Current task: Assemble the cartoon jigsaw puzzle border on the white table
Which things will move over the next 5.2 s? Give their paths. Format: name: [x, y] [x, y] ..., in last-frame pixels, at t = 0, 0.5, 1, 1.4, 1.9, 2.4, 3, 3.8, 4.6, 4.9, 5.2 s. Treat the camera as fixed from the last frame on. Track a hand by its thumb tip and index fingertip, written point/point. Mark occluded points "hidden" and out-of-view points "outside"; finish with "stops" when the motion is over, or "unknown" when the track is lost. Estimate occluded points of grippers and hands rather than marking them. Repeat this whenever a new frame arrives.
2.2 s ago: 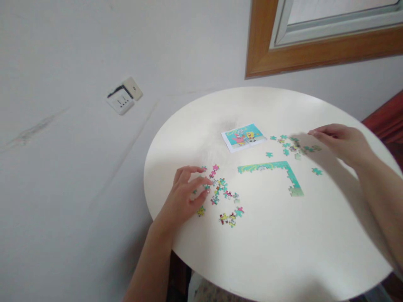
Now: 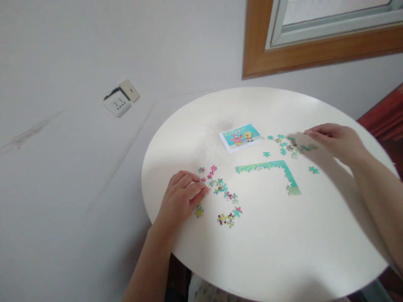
left hand: [206, 188]/[205, 191] [207, 189]/[206, 192] [212, 197]/[212, 199] [211, 192]/[213, 193] [252, 162]/[247, 166] [240, 155]/[240, 157] [241, 157]/[241, 160] stops
right hand: [306, 134]/[307, 135] [305, 133]/[307, 136] [305, 134]/[306, 136] [305, 132]/[304, 135] [300, 140]/[294, 142] [290, 147]/[287, 145] [293, 147]/[295, 148] [314, 129]/[308, 132] [319, 142]/[312, 143] [318, 164]/[310, 162] [316, 169]/[313, 168]

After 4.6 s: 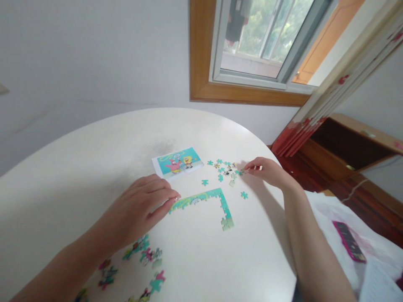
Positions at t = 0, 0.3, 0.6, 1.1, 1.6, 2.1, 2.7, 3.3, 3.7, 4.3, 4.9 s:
right hand: [249, 170]/[245, 170] [249, 192]/[244, 190] [248, 197]/[246, 195] [251, 183]/[246, 183] [240, 176]/[234, 174] [238, 177]/[235, 175] [248, 172]/[241, 169] [249, 173]/[244, 171] [248, 173]/[245, 172] [245, 168]/[243, 166] [237, 165]/[233, 164]

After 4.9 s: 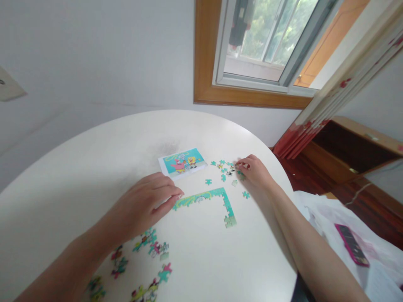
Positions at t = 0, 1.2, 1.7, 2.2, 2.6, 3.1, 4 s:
pale green jigsaw piece with black spot: [229, 173] [229, 173] [231, 174] [232, 174] [232, 174] [232, 176] [226, 221]
left hand: [178, 197]/[180, 199] [179, 198]/[181, 199] [180, 197]/[180, 200] [179, 198]/[180, 200] [179, 198]/[181, 200] [180, 198]/[181, 201] [219, 223]/[222, 222]
right hand: [239, 166]/[235, 165] [231, 175]/[228, 172] [233, 175]/[230, 174] [234, 177]/[234, 172] [235, 176]/[233, 175] [235, 177]/[233, 177] [235, 212]/[228, 215]

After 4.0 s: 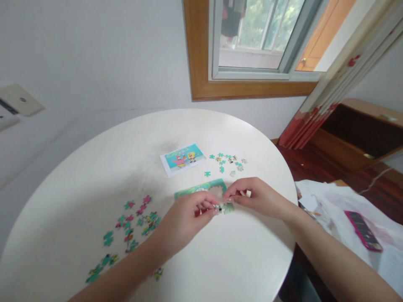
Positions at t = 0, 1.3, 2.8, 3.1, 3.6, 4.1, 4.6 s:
left hand: [216, 209]/[219, 209] [207, 229]/[220, 216] [206, 222]/[218, 212] [205, 223]/[219, 212] [202, 225]/[217, 219] [202, 229]/[219, 219] [201, 227]/[219, 215]
right hand: [231, 199]/[224, 202] [237, 211]/[230, 214] [238, 210]/[234, 205] [238, 210]/[234, 206] [238, 212]/[236, 209] [238, 212]/[236, 209] [242, 211]/[233, 211]

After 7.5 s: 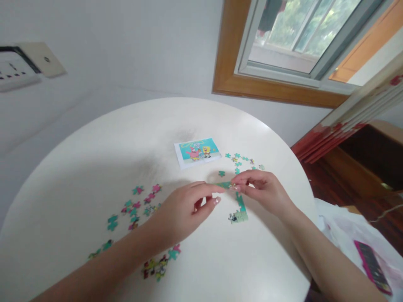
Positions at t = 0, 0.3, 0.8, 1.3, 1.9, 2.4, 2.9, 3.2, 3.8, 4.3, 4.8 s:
jigsaw piece with yellow, white and black cartoon detail: [235, 187] [226, 200] [224, 209] [228, 218] stops
left hand: [215, 198]/[223, 193] [220, 201]/[222, 204] [221, 207]/[216, 219] [222, 213]/[223, 219] [222, 212]/[221, 219] [219, 219]/[225, 210] [221, 222]/[225, 213] [223, 222]/[225, 214] [222, 220]/[227, 216] [222, 216]/[227, 214] [195, 183]/[202, 183]
right hand: [234, 186]/[232, 184] [226, 197]/[227, 198] [226, 205]/[227, 208] [251, 219]/[240, 228] [254, 219]/[240, 226] [253, 219]/[239, 226] [252, 219]/[239, 226] [252, 219]/[240, 227] [252, 218]/[240, 226] [251, 219]/[240, 227] [256, 170]/[250, 171]

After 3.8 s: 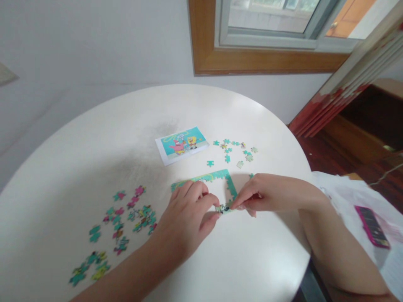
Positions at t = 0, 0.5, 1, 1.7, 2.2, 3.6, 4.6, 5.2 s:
left hand: [213, 212]/[218, 207] [212, 209]/[217, 206] [176, 180]/[185, 178] [172, 184]/[181, 181] [171, 185]/[181, 181] [172, 189]/[181, 182] stops
right hand: [244, 207]/[233, 216] [243, 208]/[233, 217] [245, 155]/[239, 157] [251, 141]/[248, 143] [252, 140]/[248, 142] [255, 138]/[252, 140] stops

